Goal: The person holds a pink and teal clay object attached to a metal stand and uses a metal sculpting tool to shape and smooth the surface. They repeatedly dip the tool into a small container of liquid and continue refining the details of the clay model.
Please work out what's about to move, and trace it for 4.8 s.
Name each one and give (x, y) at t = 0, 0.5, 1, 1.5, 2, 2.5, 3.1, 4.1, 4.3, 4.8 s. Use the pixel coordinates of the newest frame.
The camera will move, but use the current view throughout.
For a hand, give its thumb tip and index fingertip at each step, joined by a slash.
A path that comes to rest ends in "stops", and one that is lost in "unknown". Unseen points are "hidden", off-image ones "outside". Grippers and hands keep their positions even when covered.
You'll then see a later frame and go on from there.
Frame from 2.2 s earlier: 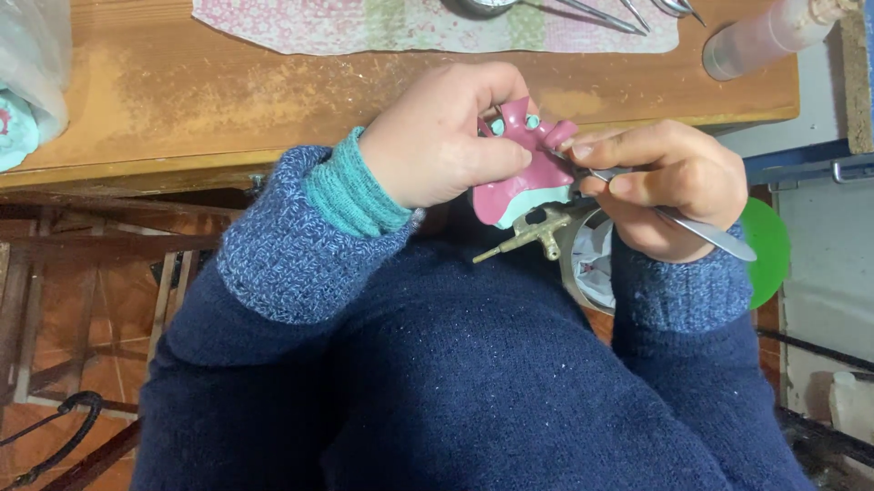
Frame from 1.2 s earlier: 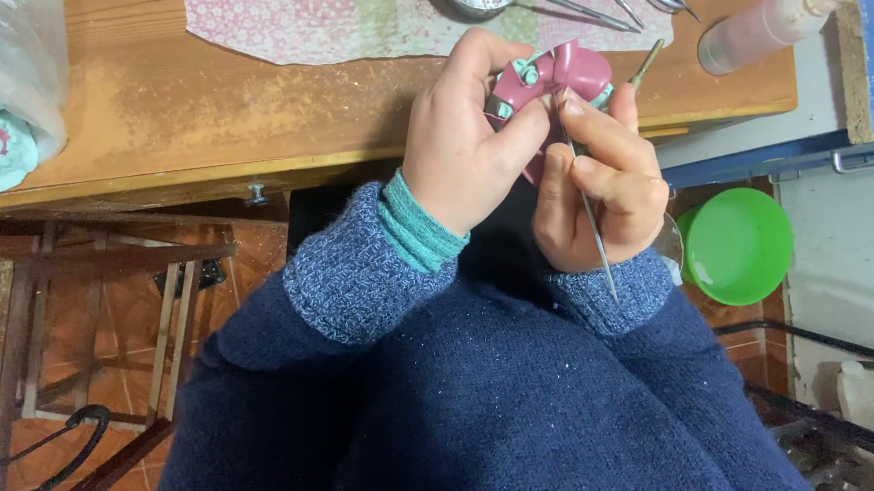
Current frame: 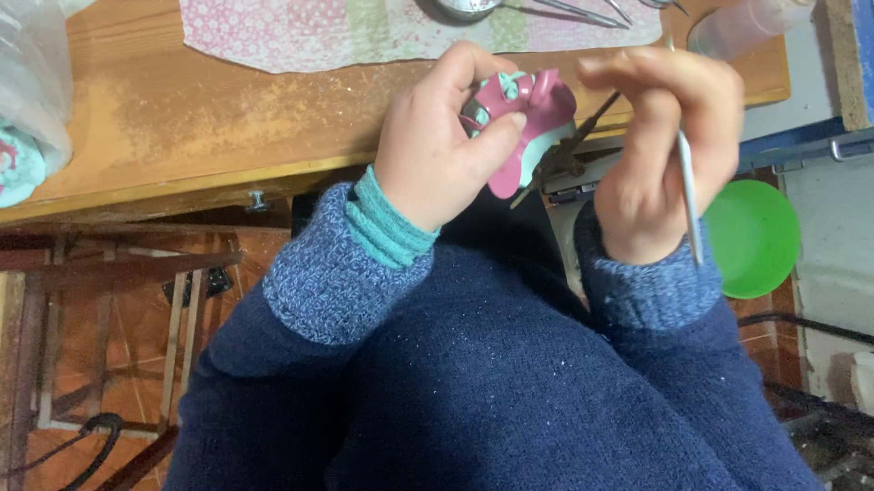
pink and teal dental model on metal stand: (526, 123) (524, 133) (538, 157) (520, 158) (516, 119) (490, 135) (489, 136) (532, 145) (536, 150) (533, 162)
metal scalpel sculpting tool: (686, 164) (613, 163) (803, 174) (765, 208) (762, 108) (615, 206) (635, 204) (642, 233) (645, 231) (709, 214)
translucent plastic bottle with nozzle: (746, 25) (746, 25) (746, 25) (746, 25) (766, 50) (573, 171) (601, 155) (832, 40) stops
small pink wax scrap: (544, 87) (556, 106) (721, 93) hidden hidden hidden hidden hidden hidden hidden
left hand: (516, 115)/(504, 74) (529, 129)/(515, 95) (531, 148)/(540, 112) (511, 153)/(524, 106) (512, 117)/(540, 71) (531, 81)/(517, 59) (524, 94)/(510, 67) (528, 144)/(532, 94) (533, 153)/(538, 103) (528, 161)/(547, 119)
right hand: (654, 108)/(672, 67) (537, 115)/(618, 123) (737, 98)/(819, 103) (760, 177)/(779, 197) (719, 79)/(789, 83) (546, 207)/(615, 179) (572, 190)/(636, 178) (585, 252)/(617, 217) (598, 234)/(617, 212) (688, 215)/(675, 194)

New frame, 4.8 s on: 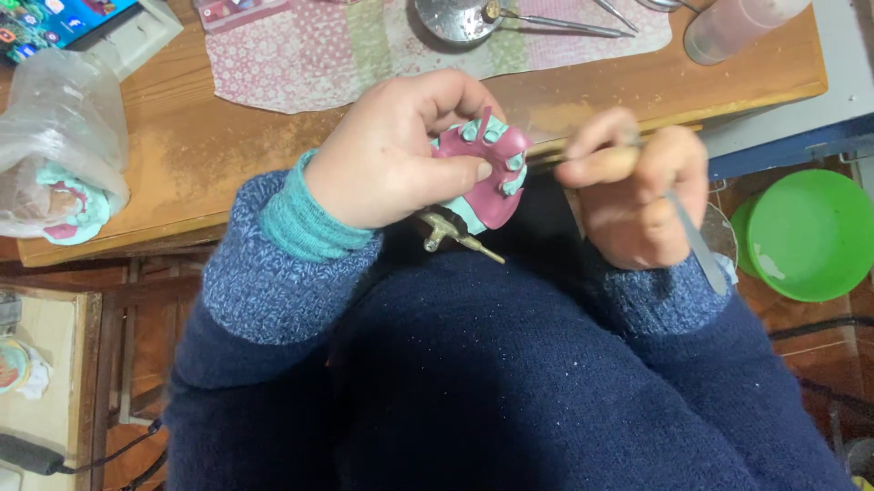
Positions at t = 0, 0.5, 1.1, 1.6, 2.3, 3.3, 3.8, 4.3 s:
pink and teal dental model on metal stand: (489, 172) (487, 158) (491, 166) (476, 169) (470, 172) (477, 151) (466, 157) (455, 112)
metal scalpel sculpting tool: (676, 207) (565, 235) (640, 186) (603, 224) (592, 224) (665, 168) (778, 71) (602, 190)
translucent plastic bottle with nozzle: (737, 25) (737, 25) (737, 25) (737, 25) (737, 25) (737, 25) (741, 28) (542, 154)
left hand: (482, 172)/(500, 130) (485, 154)/(491, 112) (488, 176)/(491, 127) (483, 185)/(477, 137) (476, 185)/(469, 141) (472, 152)/(465, 112) (461, 162)/(454, 114) (461, 132)/(422, 95)
right hand: (649, 211)/(645, 189) (506, 223)/(553, 210) (586, 166)/(589, 158) (533, 205)/(574, 196) (525, 196)/(563, 200) (616, 137)/(652, 136) (703, 36)/(787, 25) (514, 202)/(596, 169)

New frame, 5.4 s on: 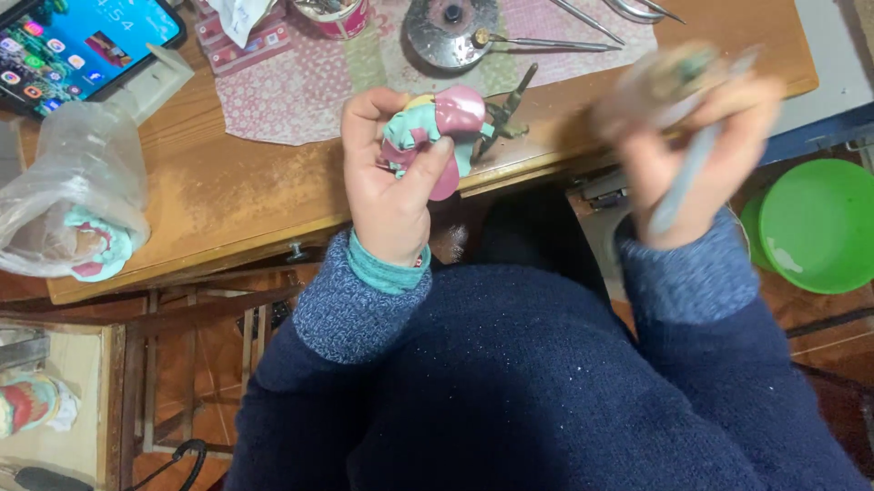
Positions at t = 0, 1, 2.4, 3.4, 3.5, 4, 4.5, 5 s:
pink and teal dental model on metal stand: (437, 134) (454, 153) (445, 163) (450, 151) (452, 151) (455, 147) (454, 151) (464, 178)
metal scalpel sculpting tool: (699, 150) (639, 161) (559, 205) (538, 198) (534, 201) (555, 198) (637, 131) (720, 146)
translucent plastic bottle with nozzle: (658, 90) (732, 40) stops
curved pink wax offcut: hidden hidden (482, 138) (479, 111) (482, 112) (485, 108) (555, 65) (568, 82)
left hand: (445, 145)/(402, 112) (476, 163)/(434, 118) (466, 169)/(429, 133) (467, 144)/(434, 111) (468, 144)/(436, 114) (469, 141)/(438, 114) (467, 145)/(440, 114) (471, 192)/(473, 138)
right hand: (620, 115)/(697, 108) (609, 173)/(615, 138) (521, 192)/(553, 192) (508, 178)/(526, 182) (506, 179)/(527, 185) (519, 168)/(540, 173) (595, 94)/(618, 110) (662, 106)/(688, 108)

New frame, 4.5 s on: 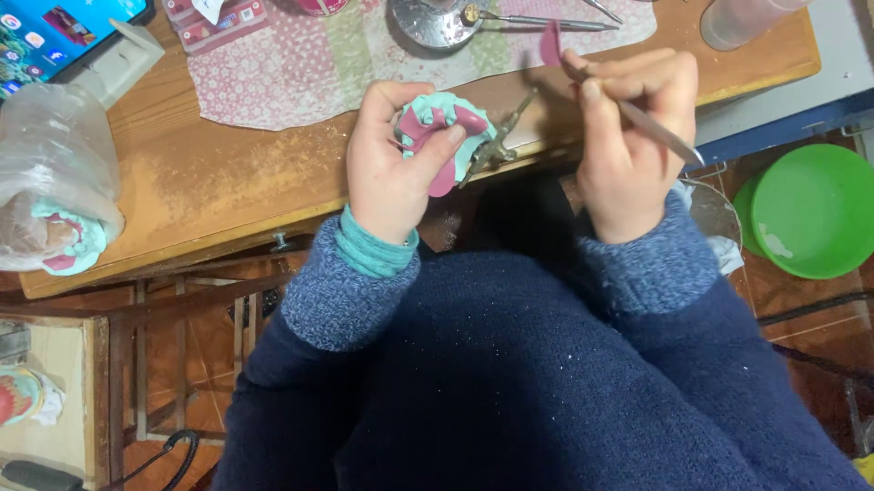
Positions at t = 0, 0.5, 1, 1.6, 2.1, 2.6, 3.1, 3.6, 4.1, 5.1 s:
pink and teal dental model on metal stand: (445, 136) (455, 165) (454, 182) (452, 184) (450, 181) (417, 147) (390, 130) (404, 116) (419, 128) (506, 124)
metal scalpel sculpting tool: (635, 115) (721, 131) (599, 218) (593, 224) (588, 235) (657, 155) (613, 141) (556, 229) (718, 183) (587, 153)
curved pink wax offcut: (550, 44) (564, 63) (564, 63) (564, 63) (564, 63) (564, 63) hidden hidden hidden hidden
left hand: (459, 130)/(430, 97) (462, 180)/(464, 122) (463, 200)/(464, 148) (454, 203)/(463, 142) (451, 201)/(458, 149) (424, 156)/(412, 101) (388, 122)/(376, 80) (391, 108)/(373, 51) (410, 119)/(397, 56) (507, 134)/(429, 54)
right hand: (592, 76)/(616, 93) (662, 87)/(689, 90) (546, 216)/(587, 196) (537, 217)/(576, 205) (537, 222)/(578, 214) (615, 105)/(628, 111) (573, 145)/(576, 113) (523, 220)/(543, 206) (686, 148)/(709, 172) (510, 157)/(568, 150)

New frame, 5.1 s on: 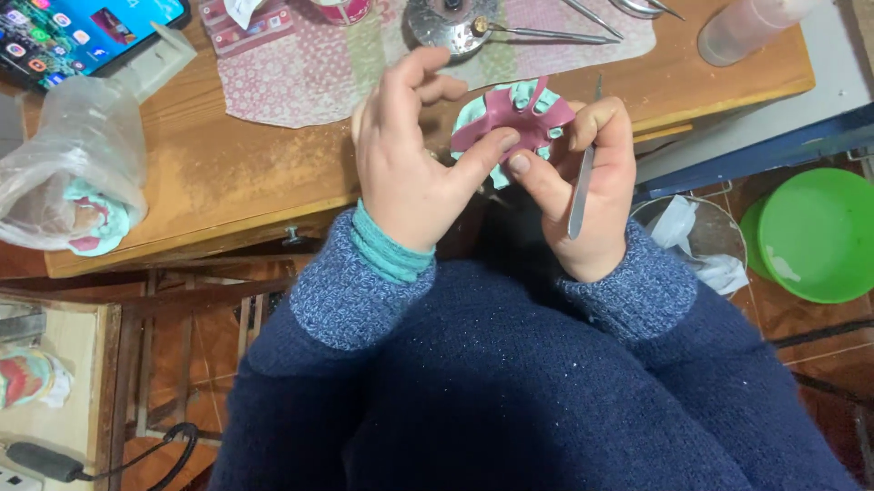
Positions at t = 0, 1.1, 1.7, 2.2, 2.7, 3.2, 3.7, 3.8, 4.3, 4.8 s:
pink and teal dental model on metal stand: (511, 125) (523, 108) (576, 114) (516, 208) (498, 150) (475, 129) (470, 131) (468, 134) (463, 128) (466, 126)
metal scalpel sculpting tool: (589, 157) (638, 168) (653, 137) (582, 162) (810, 53) (623, 163) (602, 164) (599, 167) (600, 180) (587, 177)
translucent plastic bottle with nozzle: (751, 27) (751, 27) (751, 27) (751, 27) (799, 4) (564, 143) (544, 152) (538, 152) (540, 163) (525, 156)
left hand: (511, 135)/(438, 54) (500, 109)/(495, 92) (539, 183)/(533, 108) (510, 207)/(533, 98) (486, 151)/(496, 123) (473, 156)/(461, 98) (473, 161)/(448, 96) stops
right hand: (514, 158)/(570, 153) (582, 153)/(616, 125) (595, 141)/(643, 105) (537, 206)/(568, 146) (743, 49)/(826, 43) (545, 182)/(623, 147) (526, 186)/(591, 167) (521, 187)/(587, 168) (527, 194)/(590, 181) (507, 193)/(578, 174)

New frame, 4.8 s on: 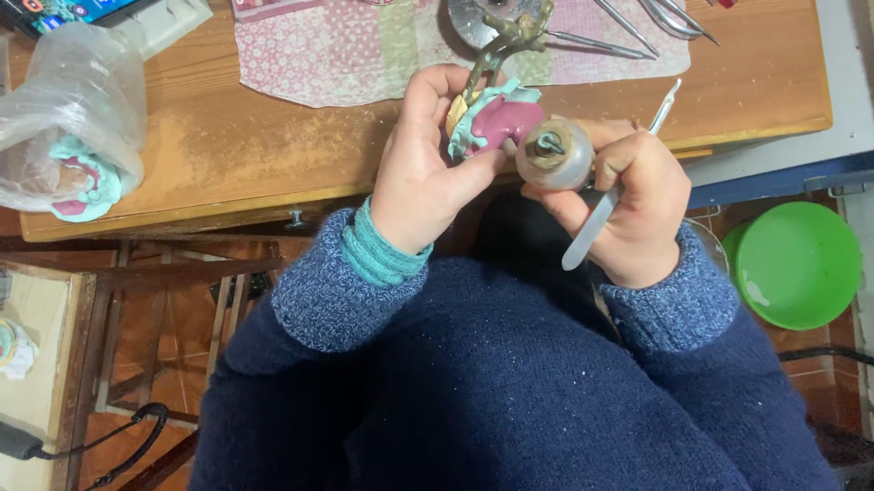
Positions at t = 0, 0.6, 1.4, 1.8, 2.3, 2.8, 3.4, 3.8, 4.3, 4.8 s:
pink and teal dental model on metal stand: (497, 117) (497, 135) (512, 159) (504, 158) (497, 158) (500, 161) (495, 164) (499, 165) (505, 189) (488, 160)
metal scalpel sculpting tool: (619, 184) (774, 141) (655, 150) (583, 213) (572, 207) (570, 201) (568, 202) (635, 196) (579, 200) (776, 248)
translucent plastic bottle with nozzle: (554, 155) (759, 72) (774, 49) stops
left hand: (499, 152)/(481, 81) (487, 152)/(475, 88) (508, 171)/(514, 113) (499, 174)/(507, 117) (493, 170)/(495, 119) (498, 178)/(507, 126) (493, 183)/(505, 128) (494, 176)/(505, 133) (501, 191)/(514, 154) (477, 146)/(484, 117)
right hand: (533, 191)/(610, 180) (727, 105)/(789, 120) (698, 133)/(644, 109) (529, 182)/(548, 176) (523, 176)/(561, 180) (524, 175)/(560, 178) (524, 173)/(557, 184) (569, 163)/(603, 161) (519, 163)/(557, 179) (735, 223)/(771, 229)

